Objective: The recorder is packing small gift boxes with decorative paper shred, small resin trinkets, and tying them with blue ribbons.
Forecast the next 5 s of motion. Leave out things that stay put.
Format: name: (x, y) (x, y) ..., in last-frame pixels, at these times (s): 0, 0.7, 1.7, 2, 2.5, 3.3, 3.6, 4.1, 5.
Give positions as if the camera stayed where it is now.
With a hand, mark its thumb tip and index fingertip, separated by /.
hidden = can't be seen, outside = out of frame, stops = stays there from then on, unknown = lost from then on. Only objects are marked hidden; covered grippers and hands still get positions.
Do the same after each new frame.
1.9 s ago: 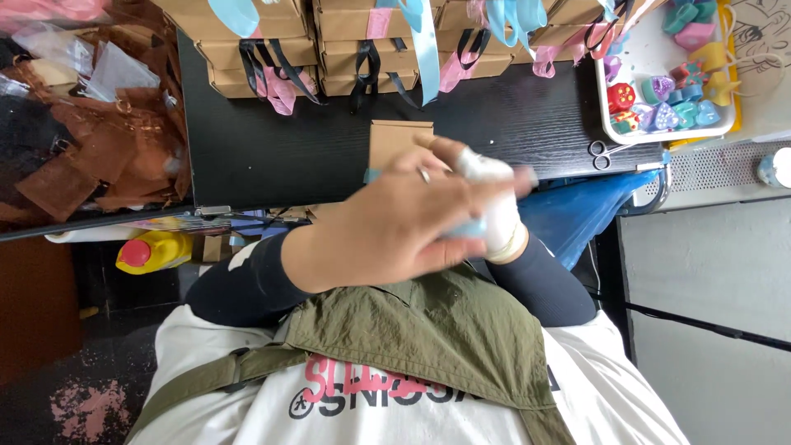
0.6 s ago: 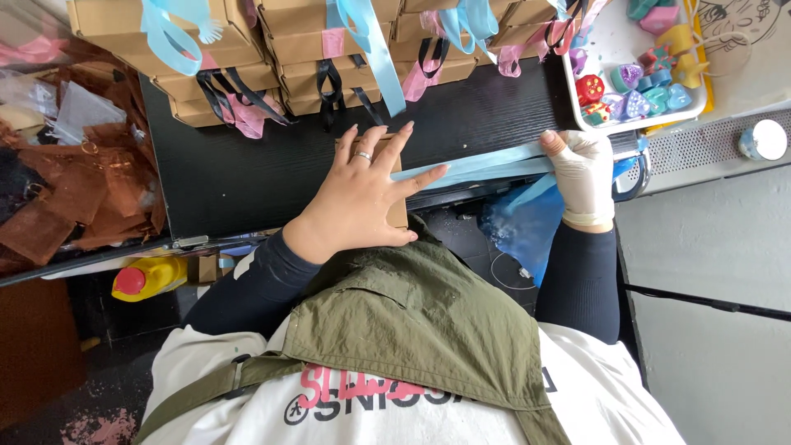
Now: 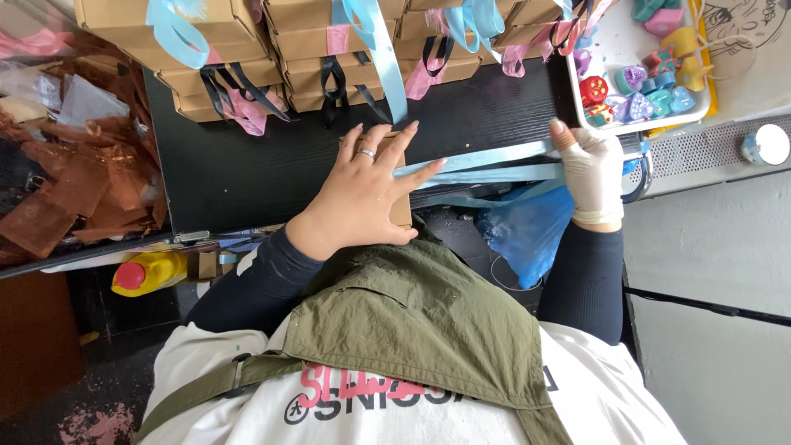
small closed cardboard gift box: (383, 179) (376, 181) (386, 194) (390, 203) (398, 194) (400, 192) (402, 194) (445, 199) (445, 174)
light blue satin ribbon: (482, 164) (413, 221) (361, 207) (378, 191) (385, 185) (393, 191) (402, 196) (440, 196) (442, 175)
left hand: (412, 233)/(445, 167) (419, 209)/(426, 151) (404, 163)/(392, 105) (402, 164)/(387, 104) (381, 171)/(382, 122) (369, 177)/(372, 133) (362, 170)/(362, 128) (336, 192)/(353, 167) (407, 232)/(422, 221)
right hand: (560, 123)/(557, 141) (437, 266)/(446, 253) (408, 159)/(408, 125) (415, 163)/(412, 127) (428, 169)/(434, 182) (433, 203)/(434, 222) (444, 204)/(468, 230) (499, 197)/(511, 222) (490, 184)/(463, 184)

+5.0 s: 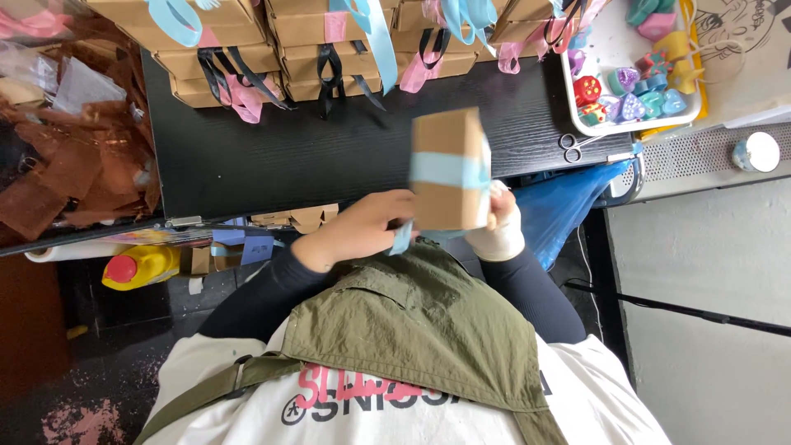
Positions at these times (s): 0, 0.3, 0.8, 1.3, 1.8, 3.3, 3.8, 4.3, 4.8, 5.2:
small closed cardboard gift box: (450, 169) (409, 176) (381, 165) (382, 153) (386, 154) (399, 158) (404, 167) (406, 176) (408, 168) (407, 164)
light blue satin ribbon: (447, 171) (415, 189) (386, 169) (385, 152) (389, 145) (387, 149) (398, 137) (400, 151) (404, 143) (403, 140)
left hand: (410, 226)/(426, 216) (341, 163)/(359, 139) (370, 162)/(340, 126) (369, 149)/(326, 101) (383, 159)/(341, 119) (393, 165)/(376, 147) (401, 155)/(384, 153) (404, 179)/(387, 168) (401, 154)/(389, 161) (398, 152)/(389, 158)
right hand: (494, 181)/(467, 180) (461, 194)/(441, 189) (429, 176)/(443, 187) (431, 145)/(428, 167) (430, 135)/(438, 169) (436, 138)/(415, 165) (426, 120)/(439, 157) (439, 92)/(459, 92) (412, 187)/(420, 162) (406, 170)/(421, 144)

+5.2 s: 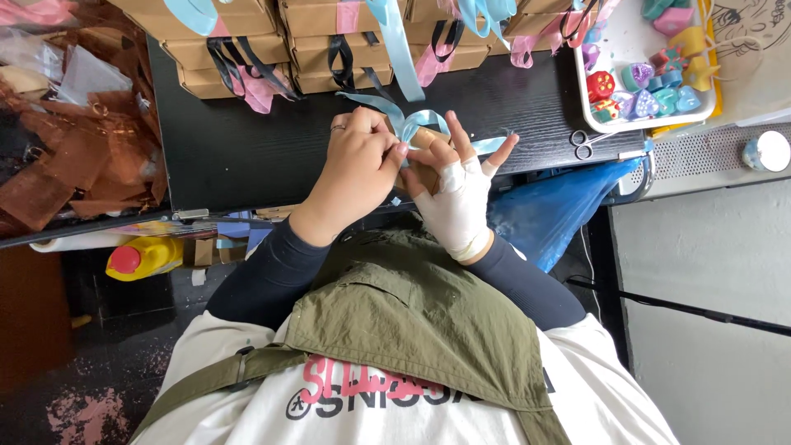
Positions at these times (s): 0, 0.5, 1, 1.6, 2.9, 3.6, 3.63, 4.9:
small closed cardboard gift box: (414, 161) (417, 153) (424, 164) (400, 153) (405, 157) (402, 156) stops
light blue satin ribbon: (410, 136) (409, 138) (418, 146) (402, 154) (398, 159) (391, 166) stops
left hand: (405, 148)/(395, 154) (406, 137)/(397, 141) (436, 173)/(410, 144) (380, 139)/(337, 140) (365, 161)/(343, 160) (387, 248)/(379, 228) (387, 245)/(377, 230) (362, 185)/(361, 197)
right hand: (412, 166)/(429, 140) (410, 185)/(416, 165) (459, 168)/(467, 134) (444, 137)/(460, 110) (443, 177)/(411, 167) (432, 171)/(417, 163) (432, 171)/(417, 164) (424, 169)/(413, 161)

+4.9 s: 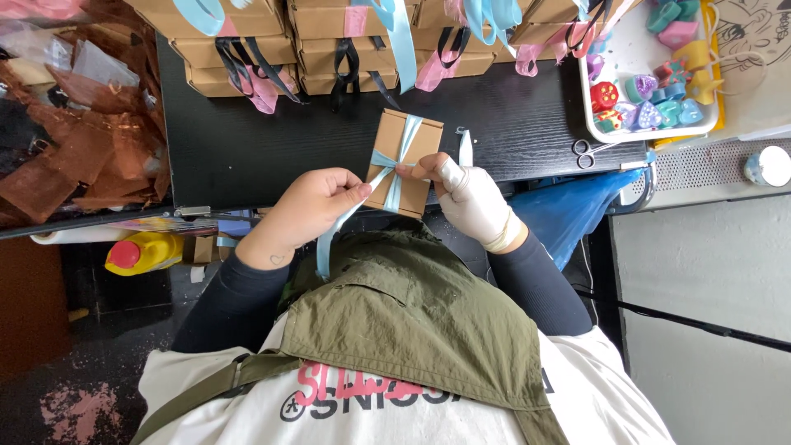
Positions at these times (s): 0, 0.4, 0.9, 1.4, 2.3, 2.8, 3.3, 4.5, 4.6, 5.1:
light blue satin ribbon: (393, 168) (393, 169) (402, 168) (403, 175) (410, 184) stops
left hand: (368, 189)/(367, 200) (356, 186)/(359, 190) (391, 171)/(407, 161) (395, 169)/(382, 166) (400, 177)/(391, 177) (403, 175)/(385, 168) (405, 173)/(389, 165) (405, 171)/(414, 169) (402, 171)/(415, 173) (407, 175)/(415, 180)
right hand: (430, 175)/(420, 167) (430, 183)/(419, 171) (436, 185)/(422, 170) (443, 174)/(426, 176) (529, 161)/(550, 112) (435, 183)/(458, 117) (459, 201)/(460, 141) (439, 195)/(468, 178) (443, 189)/(478, 167) (428, 174)/(463, 144)

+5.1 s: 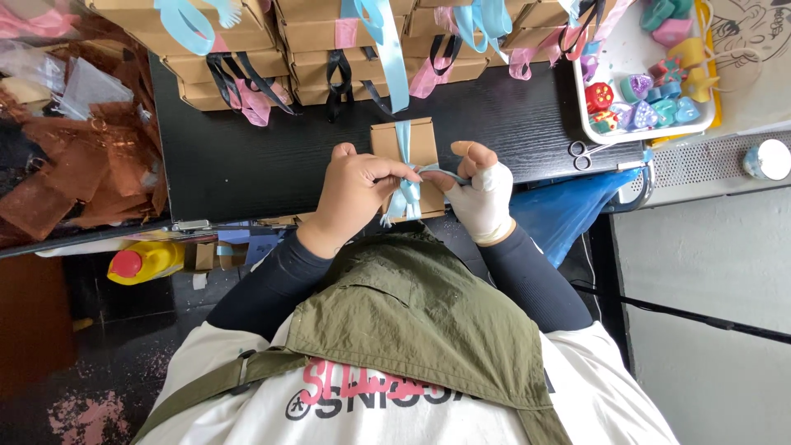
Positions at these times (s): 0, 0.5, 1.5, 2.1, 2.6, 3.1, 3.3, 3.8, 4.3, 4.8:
small closed cardboard gift box: (407, 169) (408, 170) (412, 186) (420, 159) (414, 188) (244, 105) outside outside outside hidden
light blue satin ribbon: (409, 183) (413, 180) (407, 189) (424, 174) (423, 192) (247, 109) outside outside outside hidden
left hand: (404, 177)/(413, 182) (404, 187)/(411, 189) (368, 177)/(354, 132) (395, 212)/(394, 199) (402, 229)/(388, 139) (258, 177)/(155, 54) outside outside outside (311, 226)/(296, 214)
right hand: (426, 175)/(460, 144) (418, 180)/(446, 166) (444, 185)/(464, 177) (404, 211)/(456, 133) (439, 231)/(425, 174) (460, 170)/(486, 115) (464, 155)/(468, 121) (496, 113)/(498, 92) (504, 109)/(504, 92) (476, 136)/(474, 123)

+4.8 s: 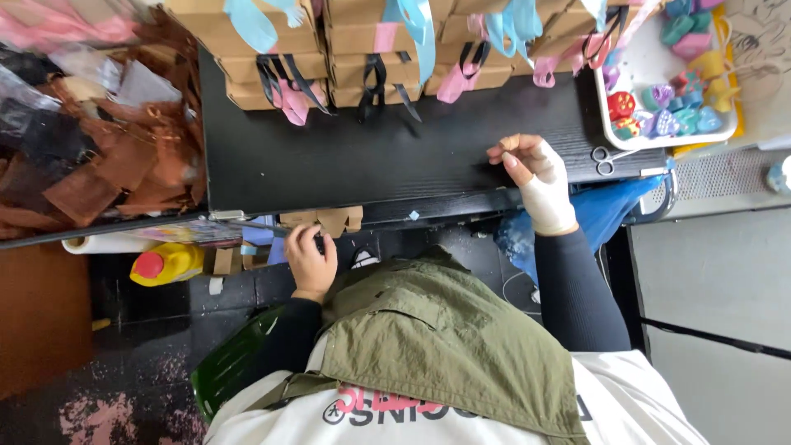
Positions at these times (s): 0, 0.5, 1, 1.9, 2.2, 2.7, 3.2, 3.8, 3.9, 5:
open empty cardboard box: hidden hidden (338, 222) (439, 245) (436, 209) (383, 126) (371, 127) stops
blue plastic bag: (593, 216) (593, 216) (593, 216) (593, 216) (593, 216) (593, 216) (540, 241) (547, 243) stops
left hand: (328, 238)/(315, 225) (306, 211)/(276, 208) (326, 209)/(303, 205) (406, 289)/(385, 242) (398, 241)/(416, 216) (362, 156)/(361, 136) (457, 281)/(462, 272) (462, 262)/(463, 236) (462, 264)/(465, 237) (466, 261)/(468, 241)
right hand: (506, 160)/(505, 147) (490, 179)/(490, 167) (476, 190)/(478, 180) (507, 227)/(498, 201) (482, 216)/(526, 171) (547, 243)/(591, 246) (496, 228)/(485, 224) (481, 277)/(487, 270) (477, 273)/(479, 258) (478, 267)/(490, 241)

